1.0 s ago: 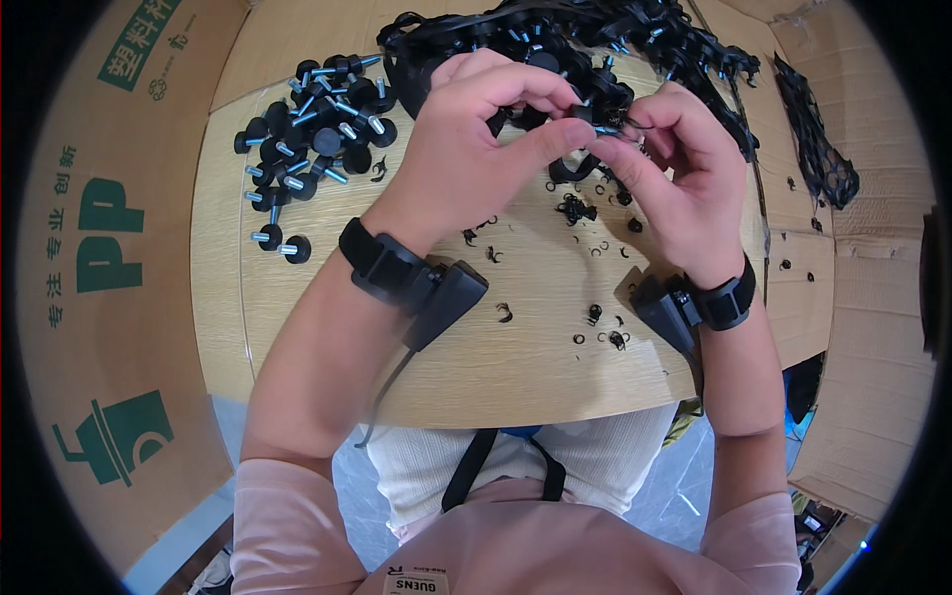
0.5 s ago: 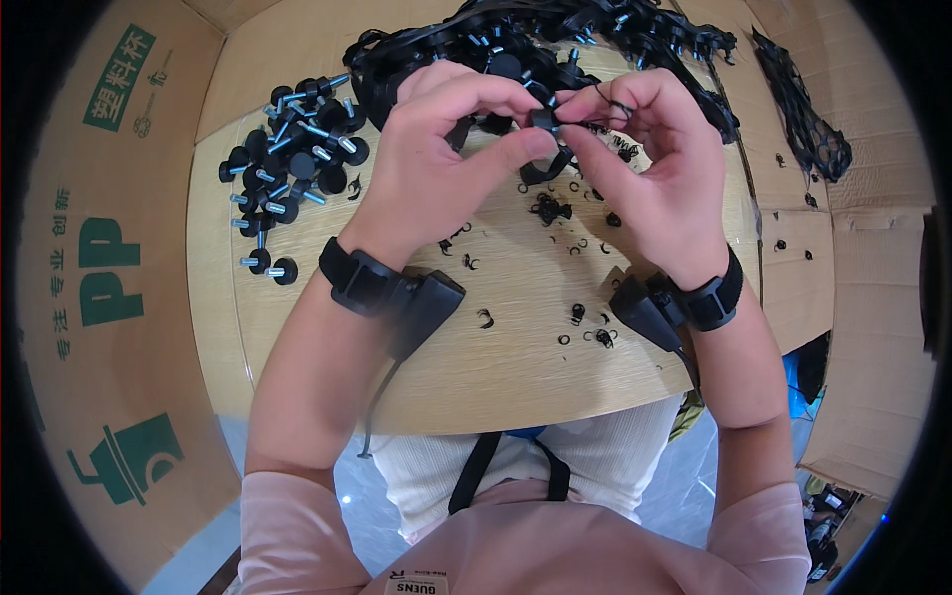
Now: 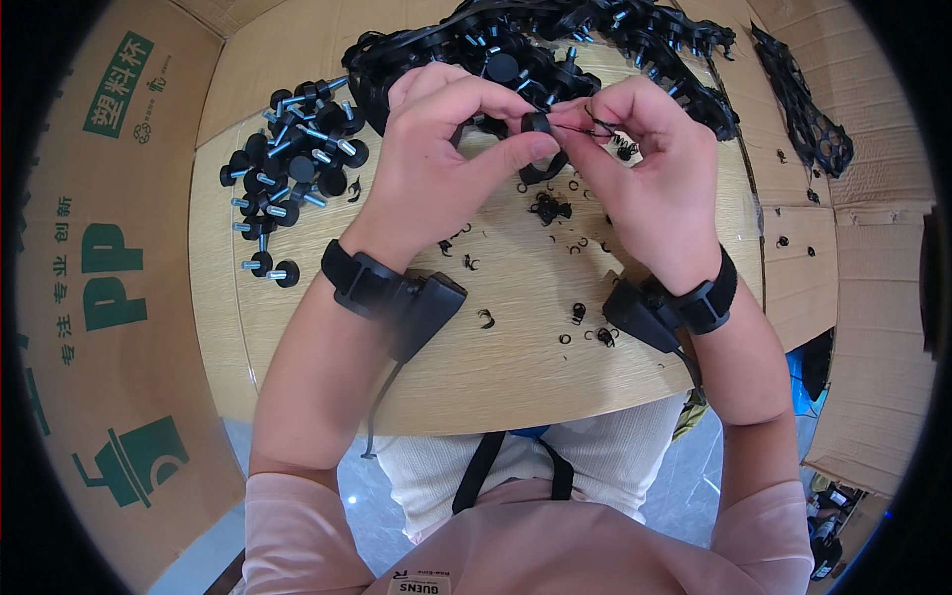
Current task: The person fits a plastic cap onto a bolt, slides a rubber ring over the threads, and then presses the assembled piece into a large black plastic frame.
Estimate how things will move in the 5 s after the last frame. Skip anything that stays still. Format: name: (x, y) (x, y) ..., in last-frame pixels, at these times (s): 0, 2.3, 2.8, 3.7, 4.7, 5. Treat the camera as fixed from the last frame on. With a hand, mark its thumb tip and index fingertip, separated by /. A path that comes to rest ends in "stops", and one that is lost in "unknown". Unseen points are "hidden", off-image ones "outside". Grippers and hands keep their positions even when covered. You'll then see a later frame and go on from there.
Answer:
black rubber-capped bolt: hidden hidden hidden (545, 134) (544, 133) (557, 156)
left hand: (532, 151)/(520, 113) (475, 131)/(494, 93) (471, 129)/(496, 95) (535, 163)/(539, 115) (526, 157)/(548, 110) (535, 173)/(566, 133)
right hand: (564, 133)/(586, 120) (513, 112)/(527, 104) (527, 102)/(559, 110) (577, 104)/(554, 135) (568, 145)/(562, 126) (579, 145)/(567, 144)

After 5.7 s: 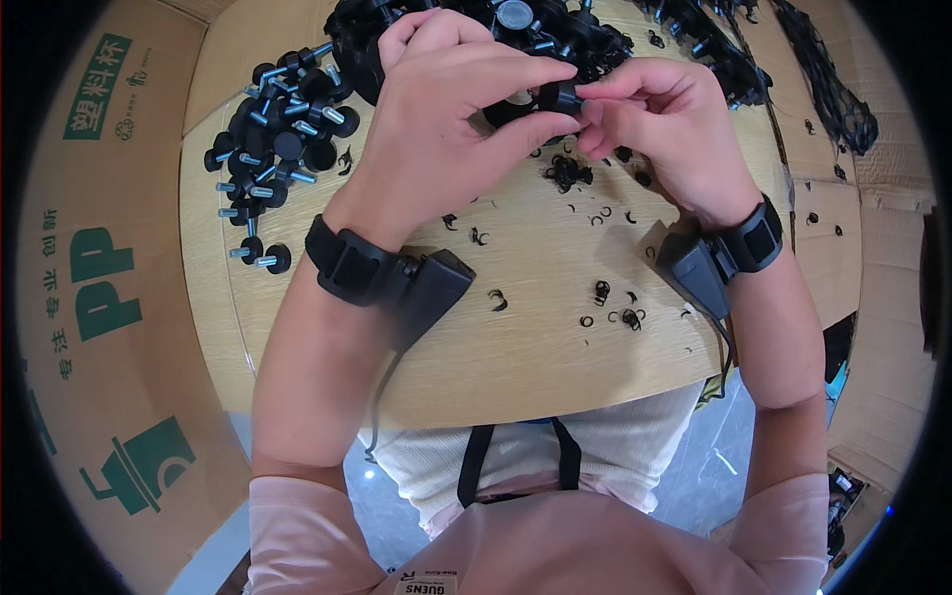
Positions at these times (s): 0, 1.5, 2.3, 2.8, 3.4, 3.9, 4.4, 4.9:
black rubber-capped bolt: (564, 98) (563, 74) (565, 86) (568, 108) (603, 127) (592, 110) (591, 109) (556, 64)
left hand: (551, 129)/(570, 74) (542, 97)/(562, 46) (549, 115)/(569, 61) (543, 125)/(573, 82) (565, 137)/(604, 99) (561, 126)/(585, 82) (559, 137)/(569, 83) (541, 97)/(538, 48)
right hand: (601, 107)/(577, 95) (606, 87)/(598, 42) (604, 101)/(591, 57) (605, 101)/(586, 87) (629, 101)/(598, 109) (641, 64)/(629, 56) (688, 50)/(664, 45) (593, 93)/(573, 90)

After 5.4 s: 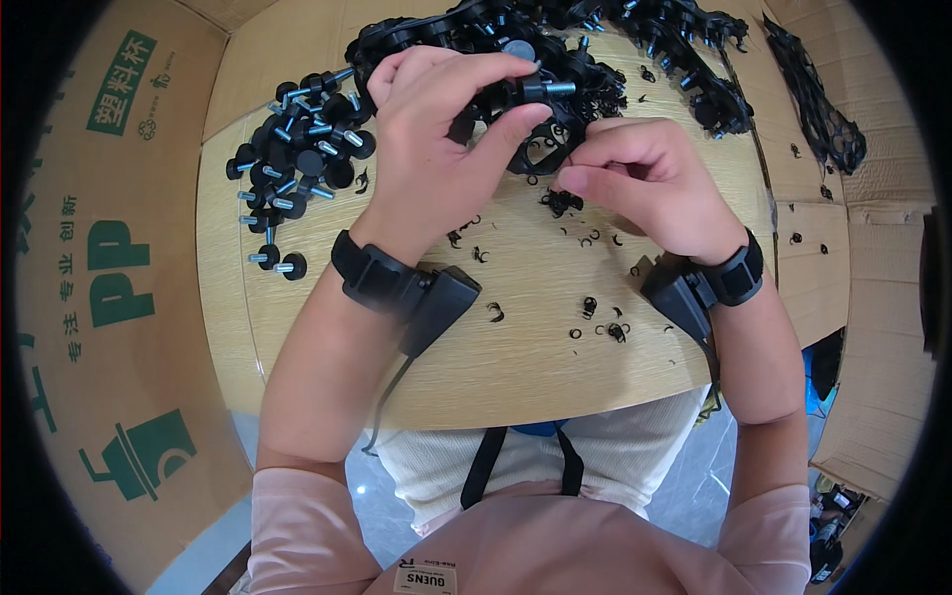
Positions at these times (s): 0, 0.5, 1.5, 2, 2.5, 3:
black rubber-capped bolt: (537, 91) (551, 110) (543, 88) (565, 131) (560, 132) (558, 155)
thin black rubber ring: (567, 152) (609, 119) (579, 156) (629, 74) (624, 94) (626, 75)
left hand: (534, 125)/(540, 84) (537, 131)/(548, 86) (532, 117)/(526, 74) (553, 156)/(553, 114) (552, 154)/(545, 121) (546, 160)/(552, 133)
right hand: (580, 161)/(570, 156) (607, 146)/(576, 132) (583, 187)/(612, 201) (600, 124)/(612, 73) (583, 135)/(601, 102) (594, 113)/(619, 95)

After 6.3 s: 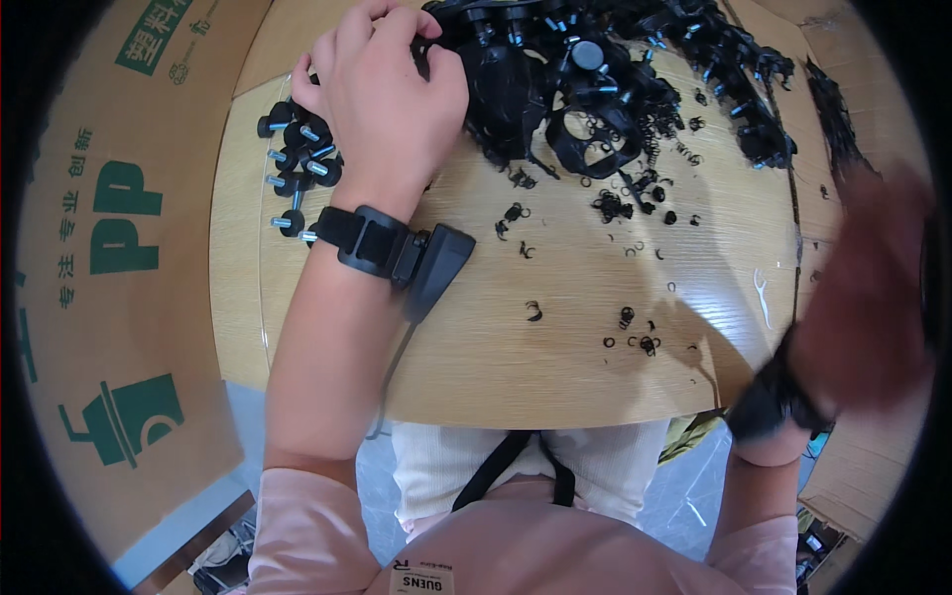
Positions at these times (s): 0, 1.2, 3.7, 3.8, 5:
left hand: (437, 51)/(434, 36) (547, 111)/(562, 81) (406, 464)/(469, 476) (443, 434)/(518, 435) (594, 147)/(609, 86)

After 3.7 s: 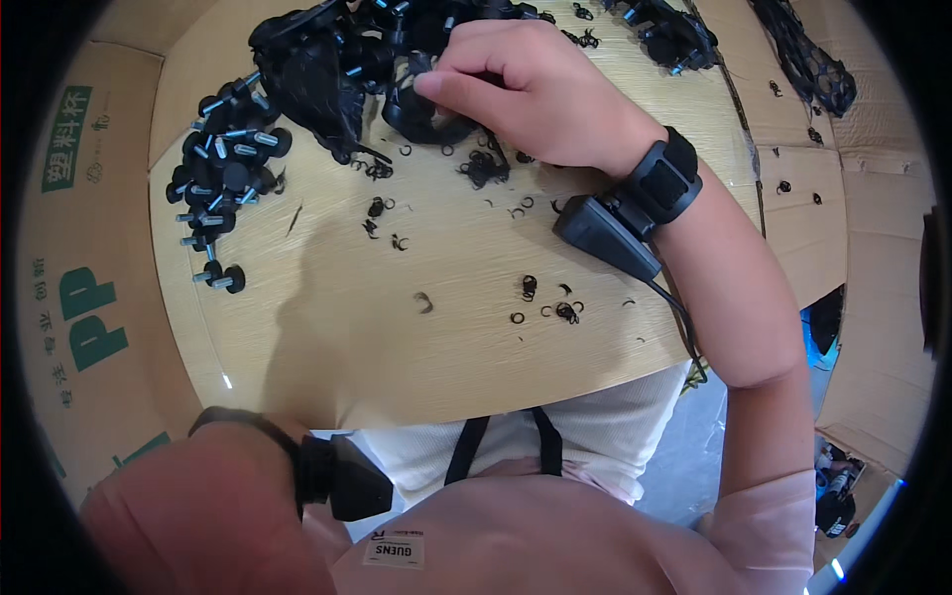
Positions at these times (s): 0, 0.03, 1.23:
left hand: (210, 502)/(201, 519) (210, 484)/(197, 499) (447, 107)/(435, 33)
right hand: (426, 91)/(445, 94) (428, 92)/(448, 96) (464, 29)/(453, 63)

